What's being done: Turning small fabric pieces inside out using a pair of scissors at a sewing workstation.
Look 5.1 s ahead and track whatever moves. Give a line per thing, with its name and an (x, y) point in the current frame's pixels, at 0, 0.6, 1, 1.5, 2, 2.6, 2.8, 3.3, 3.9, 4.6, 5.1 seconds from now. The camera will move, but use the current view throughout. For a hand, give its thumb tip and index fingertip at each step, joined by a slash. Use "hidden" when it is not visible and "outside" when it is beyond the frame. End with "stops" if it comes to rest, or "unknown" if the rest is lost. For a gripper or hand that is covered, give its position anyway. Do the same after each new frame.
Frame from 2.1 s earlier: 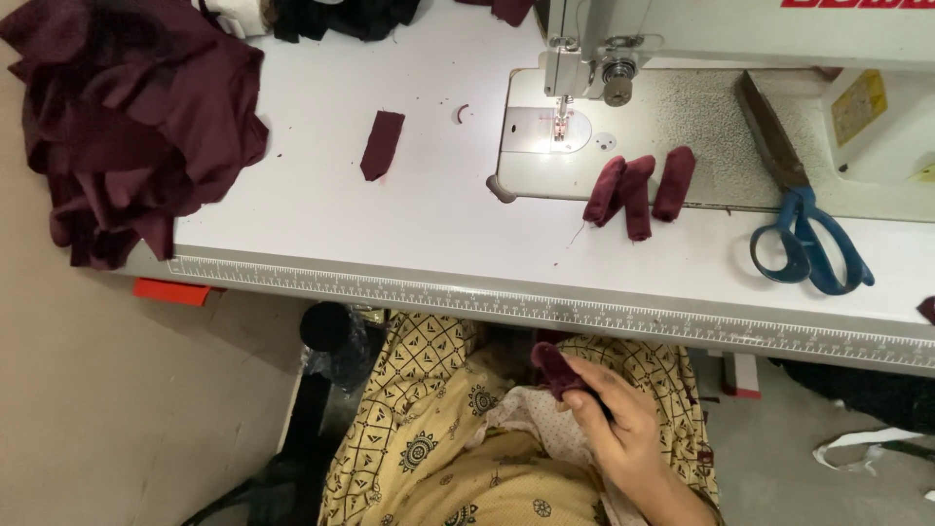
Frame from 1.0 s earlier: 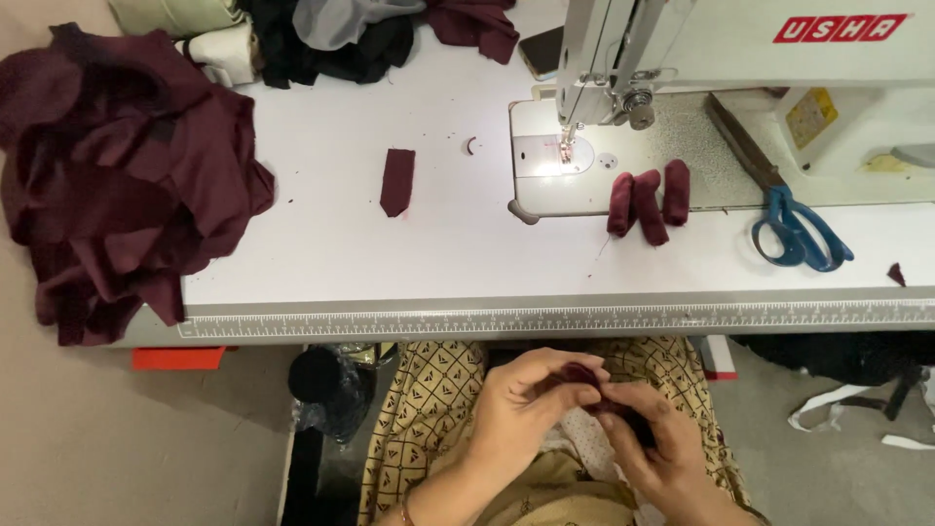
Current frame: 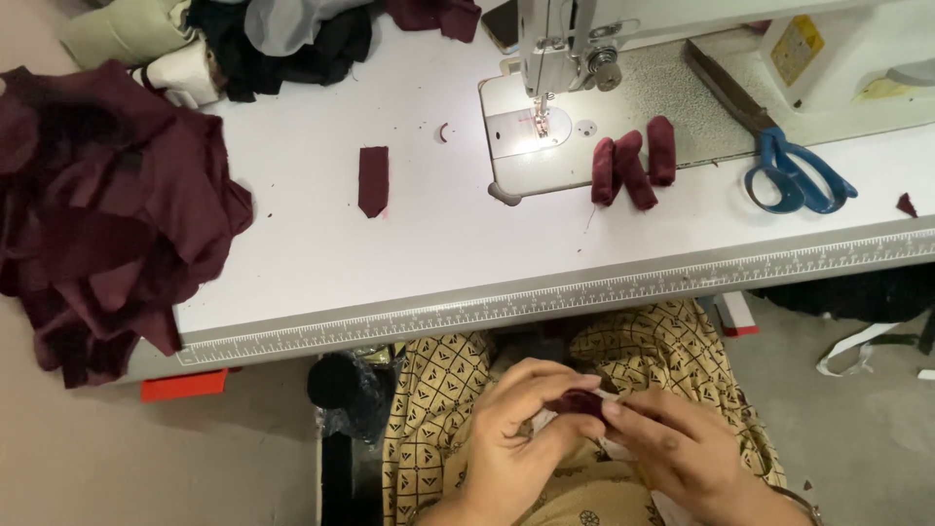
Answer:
small maroon fabric tab: (581, 402) (587, 406) (599, 415) (592, 405) (598, 409) (594, 413) (597, 413) (597, 397) (591, 398) (603, 405) (598, 407)
left hand: (598, 424)/(593, 383) (573, 399)/(584, 385) (600, 416)/(591, 411) (582, 403)/(585, 382) (592, 407)/(589, 387) (589, 404)/(587, 394) (590, 405)/(585, 398) (586, 393)/(587, 378) (575, 395)/(582, 373) (602, 408)/(599, 404) (588, 398)/(592, 384)
right hand: (610, 429)/(610, 399) (620, 434)/(616, 395) (625, 434)/(624, 400) (625, 432)/(616, 398) (627, 436)/(620, 403) (627, 438)/(618, 403) (629, 440)/(618, 403) (619, 431)/(610, 393) (627, 432)/(607, 390) stops

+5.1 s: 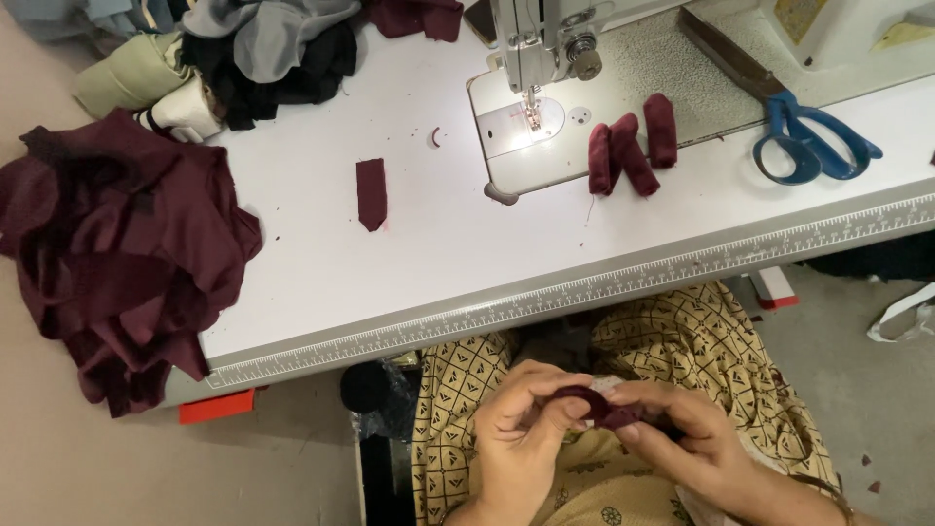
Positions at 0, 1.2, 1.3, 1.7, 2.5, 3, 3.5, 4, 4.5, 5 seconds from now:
small maroon fabric tab: (596, 405) (601, 402) (594, 394) (555, 370) (498, 345) (559, 383) (579, 357) (580, 358) (709, 174) (692, 153)
thin metal tool with black handle: hidden hidden hidden (652, 359) (628, 408) (623, 400) (643, 379) (648, 374) (746, 163) (741, 262)
left hand: (580, 398)/(584, 384) (597, 402)/(594, 400) (577, 390)/(582, 389) (534, 364)/(532, 345) (486, 339)/(483, 330) (546, 360)/(544, 358) (593, 367)/(590, 339) (565, 352)/(574, 341) (531, 338)/(540, 321) (368, 192)/(363, 187)
right hand: (634, 432)/(616, 399) (638, 426)/(627, 401) (630, 424)/(617, 385) (641, 375)/(633, 361) (613, 417)/(614, 418) (589, 421)/(581, 418) (608, 390)/(600, 388) (610, 383)/(612, 378) (714, 161)/(734, 151) (724, 282)/(715, 270)

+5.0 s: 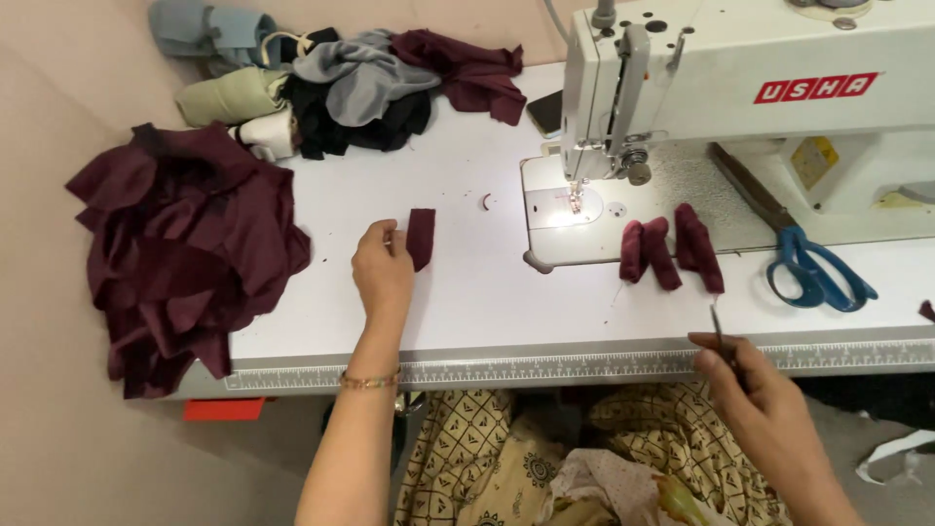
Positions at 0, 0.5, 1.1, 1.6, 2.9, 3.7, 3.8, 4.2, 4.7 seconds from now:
small maroon fabric tab: (419, 238) (449, 250) (568, 394) (576, 393) (595, 386) (583, 386) (582, 384) (584, 388) (577, 395)
thin metal tool with black handle: (723, 348) (664, 394) (639, 403) (603, 438) (633, 413) (624, 425) (626, 423) (642, 412) (642, 428)
left hand: (397, 232)/(392, 226) (441, 236)/(429, 241) (560, 389)/(539, 364) (584, 411)/(600, 410) (588, 423)/(589, 410) (582, 418)/(573, 408) (583, 419)/(571, 405) (585, 422)/(578, 413) (600, 437)/(587, 422)
right hand: (708, 363)/(699, 351) (646, 405)/(646, 392) (611, 420)/(610, 414) (608, 437)/(608, 412) (616, 427)/(621, 418) (612, 434)/(615, 423) (610, 432)/(614, 418) (611, 435)/(615, 414) (618, 424)/(635, 412)

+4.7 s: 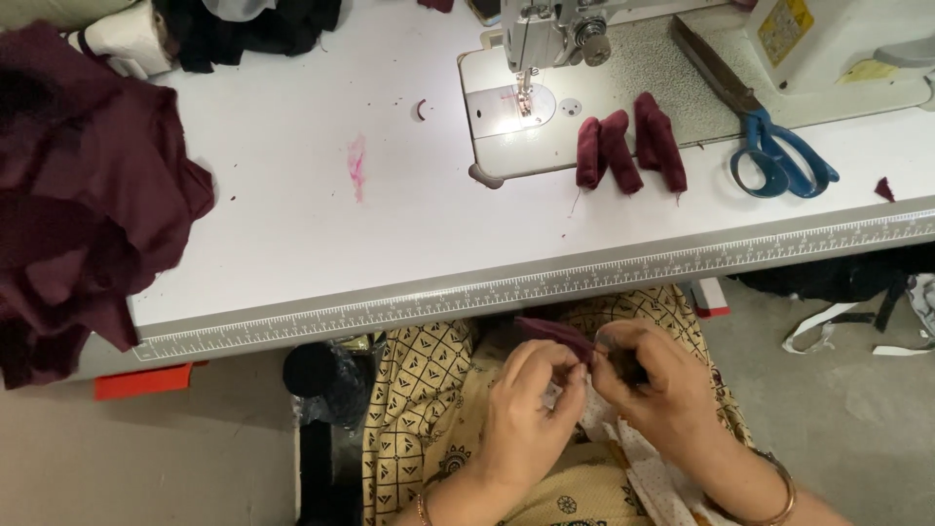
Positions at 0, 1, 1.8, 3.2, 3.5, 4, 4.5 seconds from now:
small maroon fabric tab: (558, 336) (524, 311) (519, 311) (575, 338) (579, 337) (579, 335) (582, 351)
thin metal tool with black handle: (624, 361) (581, 356) (571, 367) (595, 413) (600, 406) stops
left hand: (580, 374)/(566, 360) (531, 325)/(546, 328) (523, 323)/(541, 327) (589, 367)/(585, 369) (593, 365)/(591, 367) (588, 365)/(590, 360) (577, 378)/(576, 387)
right hand: (597, 358)/(616, 344) (611, 365)/(601, 381) (584, 379)/(578, 373) (592, 403)/(591, 405) (613, 367)/(600, 383) (605, 366)/(602, 365) (600, 386)/(607, 387)

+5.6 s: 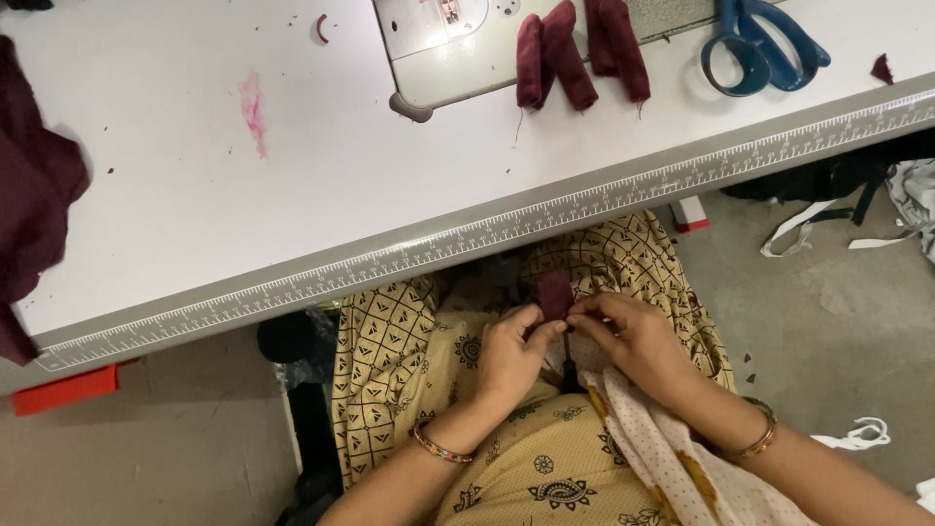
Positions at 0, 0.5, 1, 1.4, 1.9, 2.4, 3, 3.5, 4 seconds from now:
small maroon fabric tab: (554, 295) (558, 307) (566, 314) (567, 305) (565, 309) (561, 324) (561, 320) (568, 336) (554, 344)
left hand: (557, 323)/(554, 320) (552, 328)/(552, 334) (559, 326)/(561, 320) (560, 328)/(562, 334) (555, 328)/(553, 328) (558, 353)/(550, 354) (553, 329)/(552, 324) (566, 366)/(556, 363) (550, 337)/(536, 343)
right hand: (582, 323)/(580, 311) (573, 344)/(578, 329) (577, 335)/(581, 323) (575, 323)/(573, 322) (574, 332)/(579, 337) (572, 351)/(573, 359) (573, 335)/(571, 340) (571, 354)/(572, 356) (561, 367)/(564, 365)

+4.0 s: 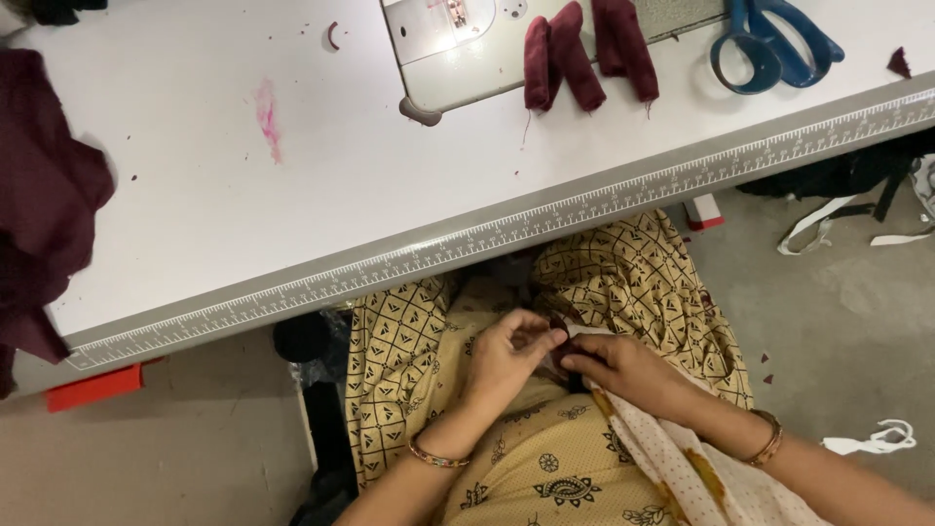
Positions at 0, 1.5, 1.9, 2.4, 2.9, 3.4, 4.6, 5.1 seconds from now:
small maroon fabric tab: (562, 342) (561, 375) (532, 368) (528, 361) (527, 361) (526, 368) (526, 357) (533, 358)
thin metal tool with black handle: (574, 380) (608, 386) (589, 403) (587, 386) (582, 389) hidden hidden hidden
left hand: (559, 335)/(545, 341) (532, 396)/(523, 397) (510, 377)/(511, 354) (506, 366)/(501, 345) (500, 366)/(501, 365) (503, 365)/(501, 368) (502, 364)/(502, 348) (500, 371)/(509, 353)
right hand: (569, 365)/(572, 364) (586, 372)/(578, 344) (559, 382)/(546, 343) (563, 374)/(555, 349) (559, 372)/(560, 344) (566, 373)/(553, 349) (575, 376)/(539, 334) (574, 375)/(550, 335)

